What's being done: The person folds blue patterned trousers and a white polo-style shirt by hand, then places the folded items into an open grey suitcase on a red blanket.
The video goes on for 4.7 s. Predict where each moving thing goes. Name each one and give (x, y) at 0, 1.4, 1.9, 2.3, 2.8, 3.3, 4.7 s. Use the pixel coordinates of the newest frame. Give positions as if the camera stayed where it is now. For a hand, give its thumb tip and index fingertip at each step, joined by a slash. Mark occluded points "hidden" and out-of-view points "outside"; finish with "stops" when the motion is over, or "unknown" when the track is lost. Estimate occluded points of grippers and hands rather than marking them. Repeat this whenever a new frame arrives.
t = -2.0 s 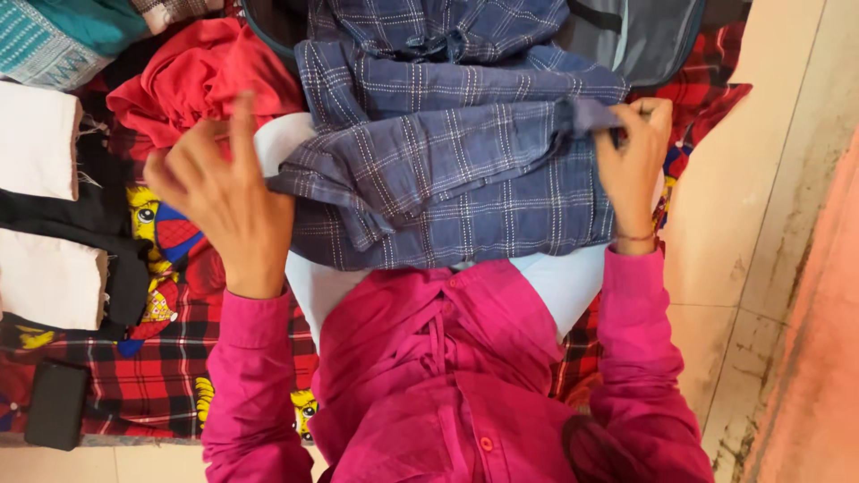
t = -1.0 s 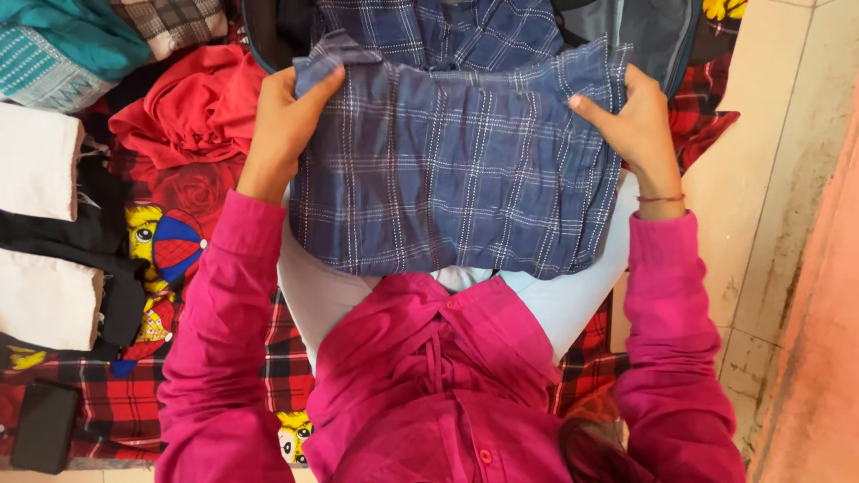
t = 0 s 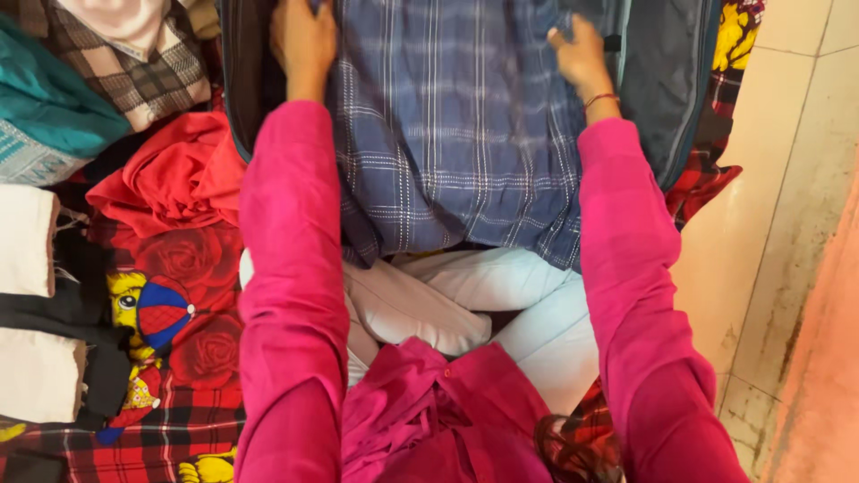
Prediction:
blue plaid trousers: (456, 127) (481, 99) (534, 146) (577, 104) (486, 308) (491, 325) (497, 326)
right hand: (556, 19)/(572, 1) outside (721, 186)/(733, 168) (723, 306)/(740, 281) (642, 445)/(646, 415) (629, 380)/(631, 355) (641, 326)/(659, 314)

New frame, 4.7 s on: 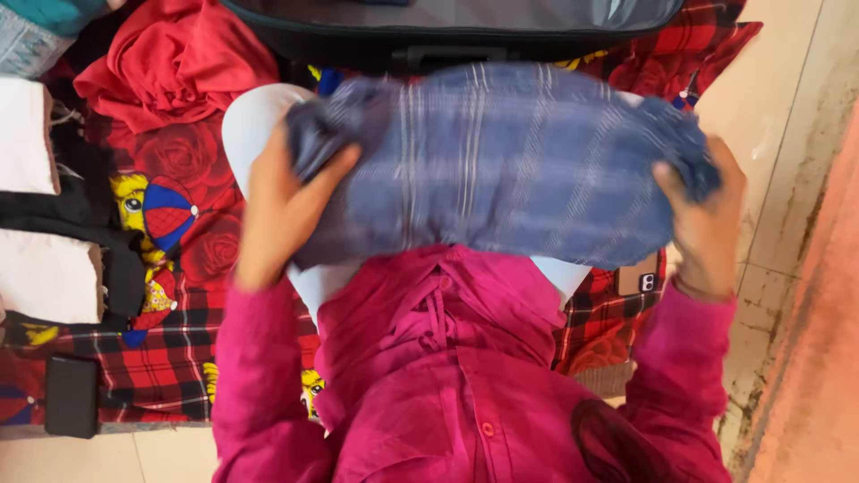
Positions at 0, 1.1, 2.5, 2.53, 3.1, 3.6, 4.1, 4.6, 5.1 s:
blue plaid trousers: (490, 168) (441, 216) (456, 202) (456, 199) (489, 195) (501, 194) (441, 195) (424, 178) (437, 204)
left hand: (356, 153)/(324, 125) (457, 175)/(445, 111) (437, 202)/(396, 132) (433, 191)/(391, 123) (530, 243)/(507, 174) (495, 228)/(505, 180) (422, 239)/(385, 181) (432, 234)/(363, 180) (433, 234)/(392, 165)
right hand: (651, 167)/(671, 151) (566, 167)/(561, 149) (566, 229)/(612, 212) (563, 228)/(602, 213) (607, 234)/(597, 209) (527, 262)/(553, 202) (499, 196)/(513, 154) (402, 255)/(416, 182) (434, 251)/(435, 165)

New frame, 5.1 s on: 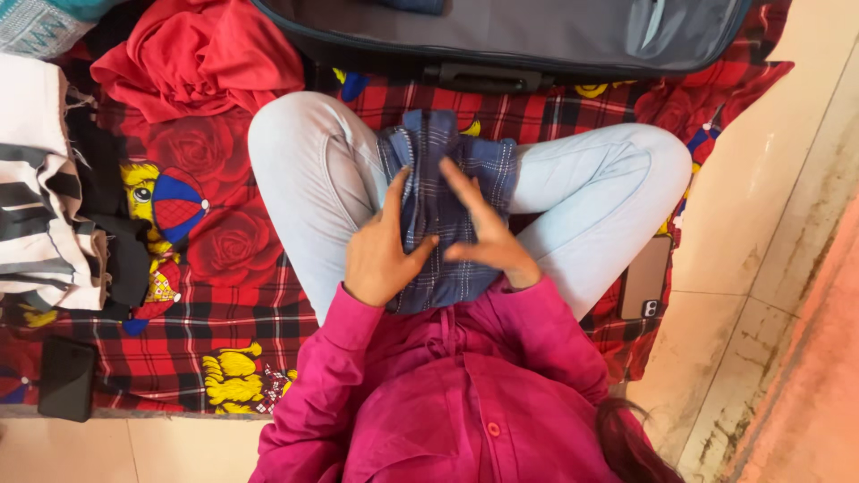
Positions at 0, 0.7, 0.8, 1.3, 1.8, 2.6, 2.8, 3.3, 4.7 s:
blue plaid trousers: (443, 208) (476, 217) (478, 220) (481, 197) (484, 232) (494, 265) (492, 265) (489, 217) (471, 209)
left hand: (436, 238)/(401, 166) (486, 317)/(503, 303) (482, 321)/(503, 302) (480, 228)/(497, 186) (448, 311)/(452, 293) (432, 273)/(419, 255) (428, 267)/(428, 236) (457, 211)/(432, 131) (404, 227)/(369, 165)
right hand: (436, 255)/(443, 167) (592, 206)/(597, 173) (577, 213)/(605, 170) (508, 246)/(512, 226) (558, 242)/(541, 230) (513, 202)/(518, 166) (524, 206)/(532, 179) (525, 192)/(536, 146) (561, 177)/(567, 158)

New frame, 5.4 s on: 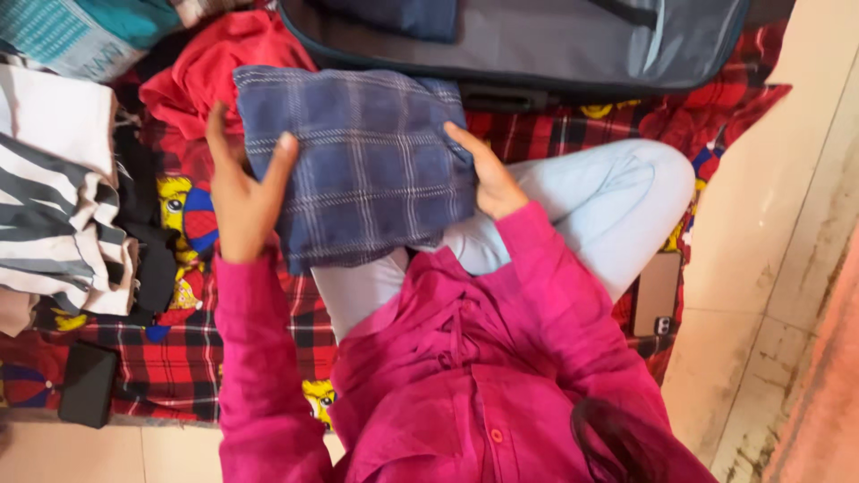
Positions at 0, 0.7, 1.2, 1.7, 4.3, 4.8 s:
blue plaid trousers: (360, 164) (325, 146) (322, 141) (328, 138) outside outside
left hand: (296, 154)/(219, 105) (272, 207)/(246, 180) (404, 215)/(386, 139) (377, 194)/(392, 132) outside outside
right hand: (451, 136)/(436, 137) (461, 130)/(446, 112) (422, 194)/(437, 140) (449, 182)/(471, 165) unknown

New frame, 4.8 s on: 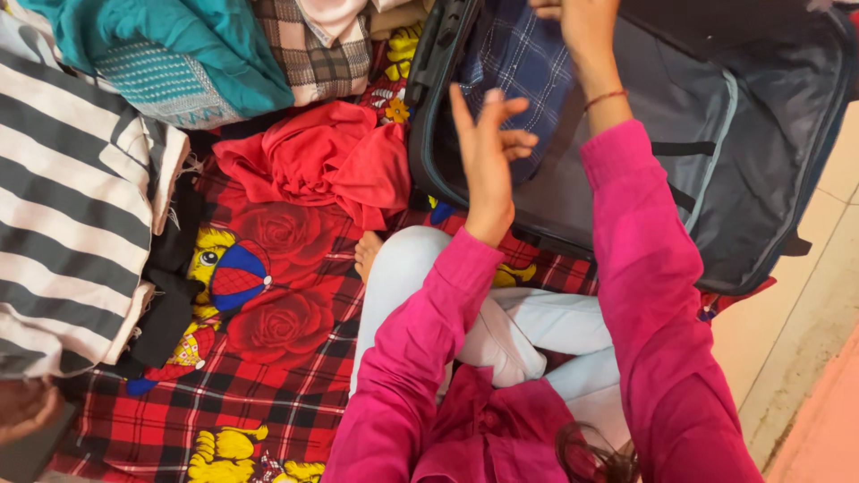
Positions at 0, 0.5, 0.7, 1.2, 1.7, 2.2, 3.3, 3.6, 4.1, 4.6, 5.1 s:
blue plaid trousers: (540, 87) (517, 77) (514, 75) (512, 104) (524, 61) (530, 81) (518, 110) stops
white polo shirt: (330, 16) (330, 16) (330, 16) (330, 16) (330, 16) (330, 16) (330, 16) outside (372, 12) (566, 327) outside
left hand: (479, 104)/(471, 88) (490, 103)/(475, 54) (487, 145)/(464, 64) (484, 146)/(459, 53) (477, 150)/(471, 62) (484, 109)/(474, 48) outside outside (363, 15)/outside (404, 298)/(456, 215) (545, 333)/(555, 313)

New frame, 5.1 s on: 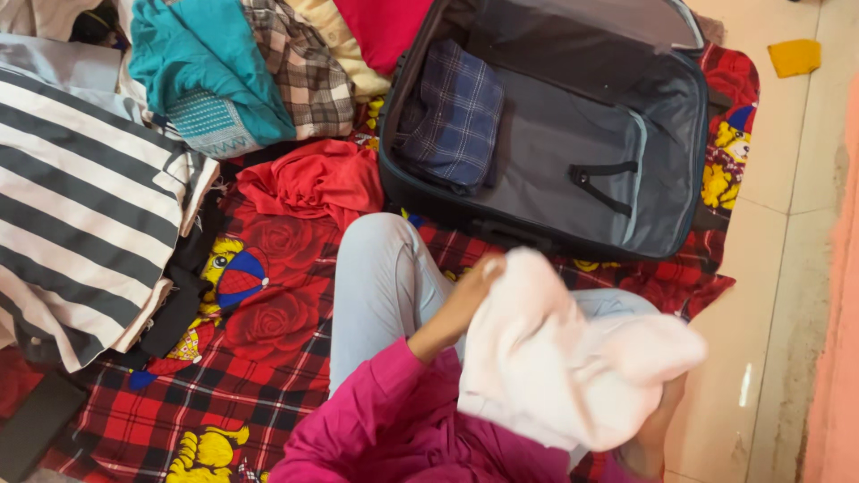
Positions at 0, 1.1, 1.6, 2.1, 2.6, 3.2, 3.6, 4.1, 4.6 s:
white polo shirt: (564, 360) (635, 304) (630, 391) (593, 333) (585, 330) (580, 323) (592, 318) (589, 302) (605, 320)
left hand: (494, 256)/(506, 251) (483, 223)/(511, 193) (487, 339)/(518, 301) (581, 297)/(592, 235) (573, 279)/(580, 277) (554, 270)/(554, 255) (565, 275)/(557, 260) (555, 255)/(545, 255) (555, 248)/(546, 257)
right hand: (562, 343)/(573, 323) (785, 363)/(737, 344) (769, 322)/(746, 321) (662, 284)/(647, 289) (614, 288)/(656, 279) (629, 320)/(618, 279) (653, 293)/(668, 308) (596, 348)/(628, 349) (703, 295)/(717, 313)

